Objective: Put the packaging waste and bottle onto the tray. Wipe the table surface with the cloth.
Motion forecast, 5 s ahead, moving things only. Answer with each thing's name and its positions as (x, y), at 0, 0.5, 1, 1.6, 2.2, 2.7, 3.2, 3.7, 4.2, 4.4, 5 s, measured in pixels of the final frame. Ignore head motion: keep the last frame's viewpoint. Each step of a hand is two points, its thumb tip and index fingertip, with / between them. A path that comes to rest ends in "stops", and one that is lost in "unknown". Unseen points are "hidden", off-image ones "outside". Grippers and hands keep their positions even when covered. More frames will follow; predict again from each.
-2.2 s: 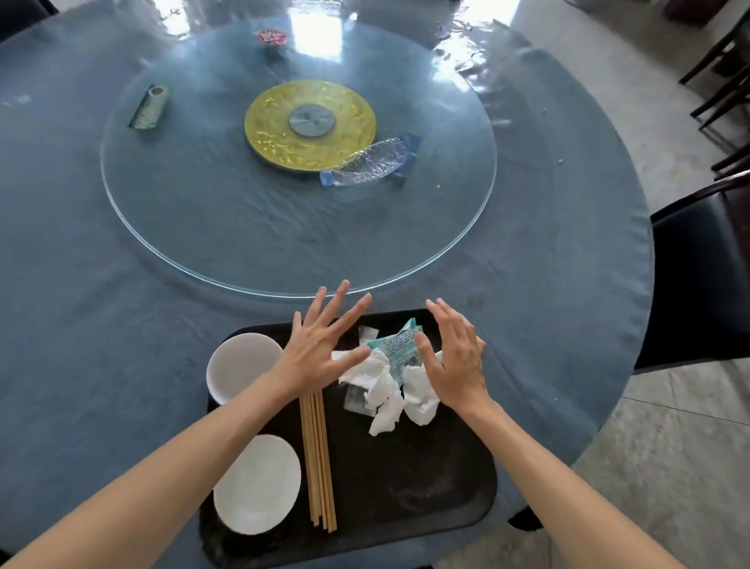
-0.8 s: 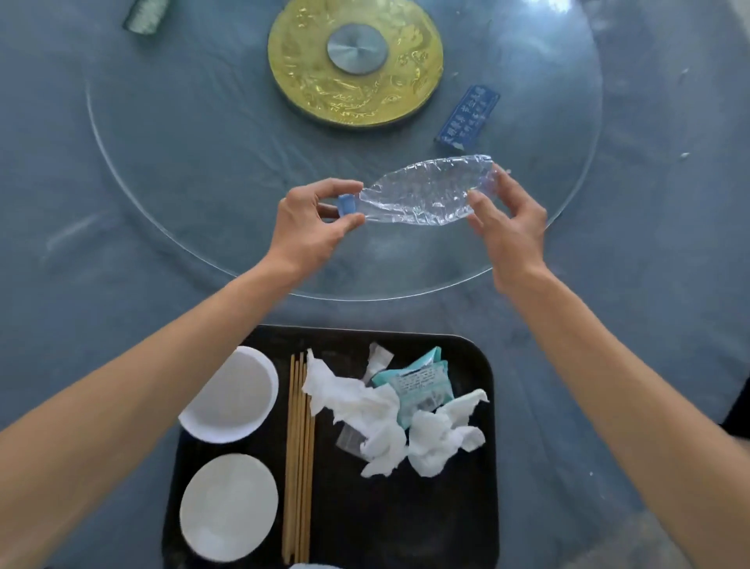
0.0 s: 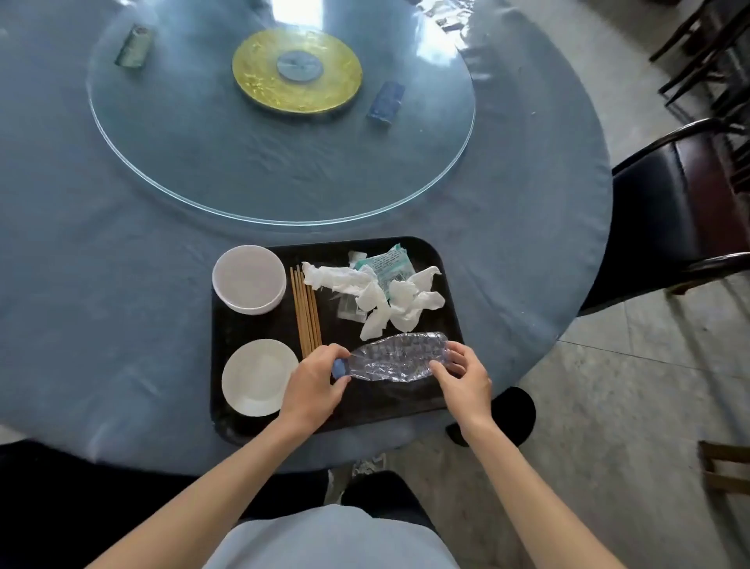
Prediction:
left hand: (349, 379)/(348, 359) (368, 396)/(369, 353) (535, 421)/(563, 344) outside unknown
right hand: (430, 363)/(443, 345) (454, 372)/(468, 346) (611, 441)/(689, 388) outside unknown

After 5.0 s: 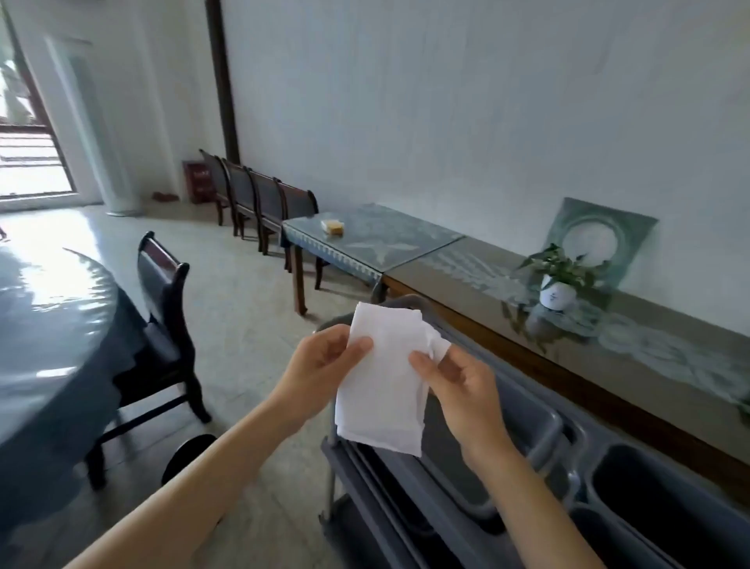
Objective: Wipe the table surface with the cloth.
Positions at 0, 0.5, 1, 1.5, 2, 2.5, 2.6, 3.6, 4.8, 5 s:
white cloth: (386, 378) outside outside hidden hidden hidden hidden hidden hidden hidden
left hand: (366, 339)/(366, 354) outside outside unknown
right hand: (412, 353)/(410, 346) outside outside outside unknown

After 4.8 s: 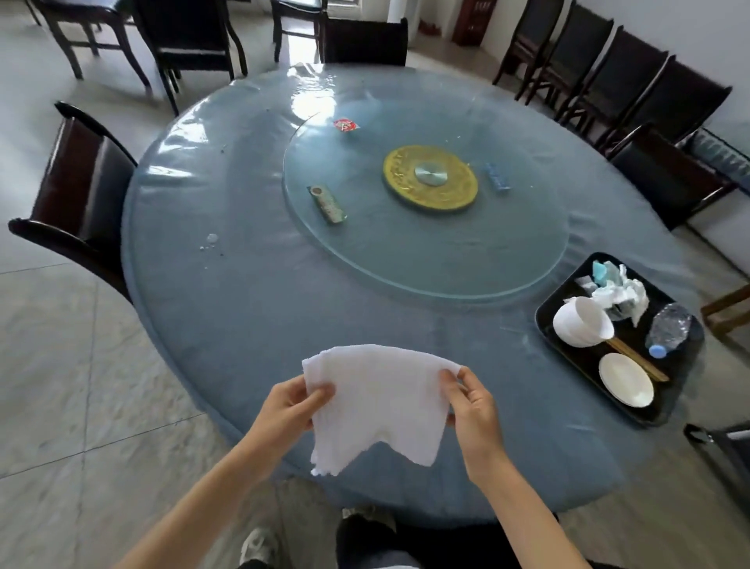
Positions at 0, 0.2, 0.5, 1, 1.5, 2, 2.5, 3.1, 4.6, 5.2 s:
white cloth: (380, 402) (384, 424) (361, 421) (362, 427) (373, 400) (365, 403) (363, 399) (305, 347) (203, 207) (202, 164)
left hand: (331, 386)/(341, 382) (334, 399)/(340, 396) (318, 423)/(328, 420) (343, 415)/(353, 407) (260, 442)/(266, 432) (329, 438)/(315, 417) (380, 447)/(360, 405) (311, 381)/(301, 346) (195, 228)/(206, 206) (189, 180)/(204, 163)
right hand: (442, 374)/(431, 378) (435, 364)/(428, 370) (396, 379)/(400, 363) (348, 410)/(350, 406) (471, 330)/(470, 341) (409, 367)/(401, 346) (385, 427)/(356, 393) (320, 368)/(301, 340) (207, 228)/(207, 202) (199, 180)/(205, 159)

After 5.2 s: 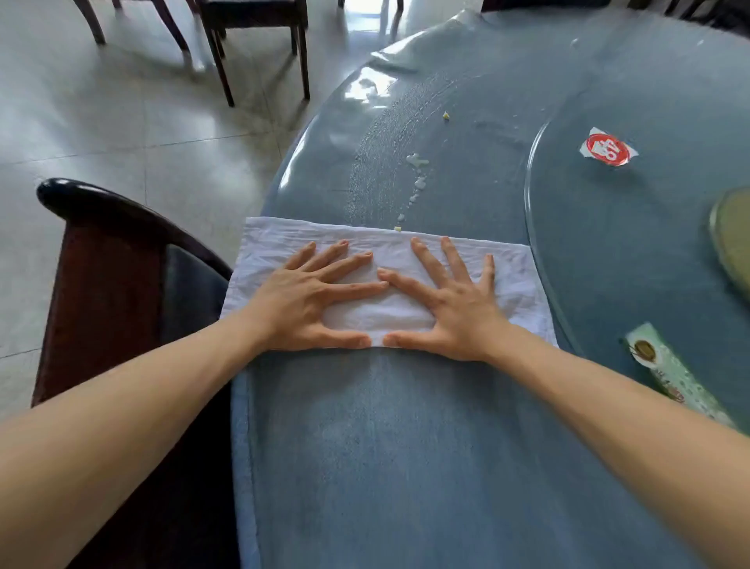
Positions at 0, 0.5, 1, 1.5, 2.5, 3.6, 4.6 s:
white cloth: (387, 287) (379, 204) (389, 173) (409, 140) (455, 89) (528, 44) (596, 32)
left hand: (367, 336)/(386, 281) (357, 234)/(383, 194) (365, 197)/(396, 164) (383, 159)/(418, 133) (431, 103)/(465, 82) (503, 47)/(536, 42) (572, 29)/(604, 34)
right hand: (387, 334)/(385, 267) (373, 237)/(384, 187) (382, 204)/(398, 161) (398, 169)/(419, 134) (442, 113)/(465, 89) (510, 57)/(537, 46) (577, 38)/(605, 36)

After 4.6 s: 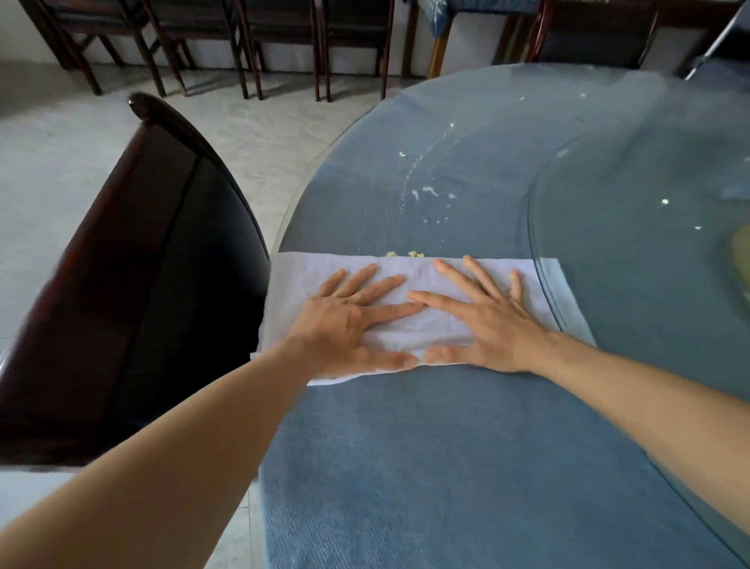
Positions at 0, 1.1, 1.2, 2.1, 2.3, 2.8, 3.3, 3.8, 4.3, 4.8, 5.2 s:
white cloth: (420, 312) (397, 199) (397, 192) (434, 131) (440, 125) (458, 114) (498, 99) (523, 96) (574, 88) (618, 87) (662, 88)
left hand: (413, 358)/(420, 298) (383, 223)/(410, 195) (382, 213)/(411, 186) (412, 140)/(446, 131) (417, 134)/(452, 125) (435, 120)/(471, 115) (476, 99)/(509, 98) (503, 97)/(535, 98) (557, 88)/(585, 89) (601, 86)/(629, 92) (644, 86)/(672, 93)
right hand: (425, 352)/(414, 292) (394, 220)/(407, 189) (395, 213)/(409, 182) (422, 142)/(444, 126) (428, 136)/(451, 120) (445, 123)/(471, 111) (484, 107)/(511, 100) (510, 101)/(537, 97) (562, 88)/(589, 89) (605, 85)/(631, 87) (649, 87)/(676, 91)

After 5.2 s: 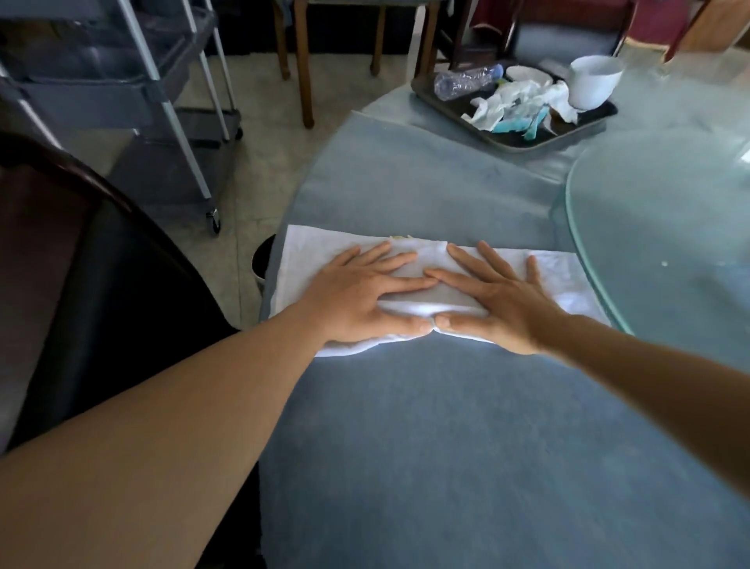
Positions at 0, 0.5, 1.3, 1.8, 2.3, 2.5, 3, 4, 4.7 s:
white cloth: (434, 291) (414, 222) (417, 167) (421, 168) (423, 169) (424, 173) (431, 176) (416, 172) (408, 166)
left hand: (428, 323)/(437, 275) (402, 240)/(423, 212) (407, 172)/(431, 161) (410, 170)/(431, 161) (406, 175)/(427, 161) (402, 184)/(427, 166) (398, 192)/(427, 173) (430, 147)/(436, 154) (428, 153)/(423, 158)
right hand: (441, 319)/(432, 267) (417, 241)/(420, 204) (417, 182)/(429, 158) (416, 182)/(432, 160) (419, 190)/(439, 166) (417, 191)/(441, 167) (418, 191)/(443, 168) (407, 170)/(412, 219) (391, 171)/(392, 177)

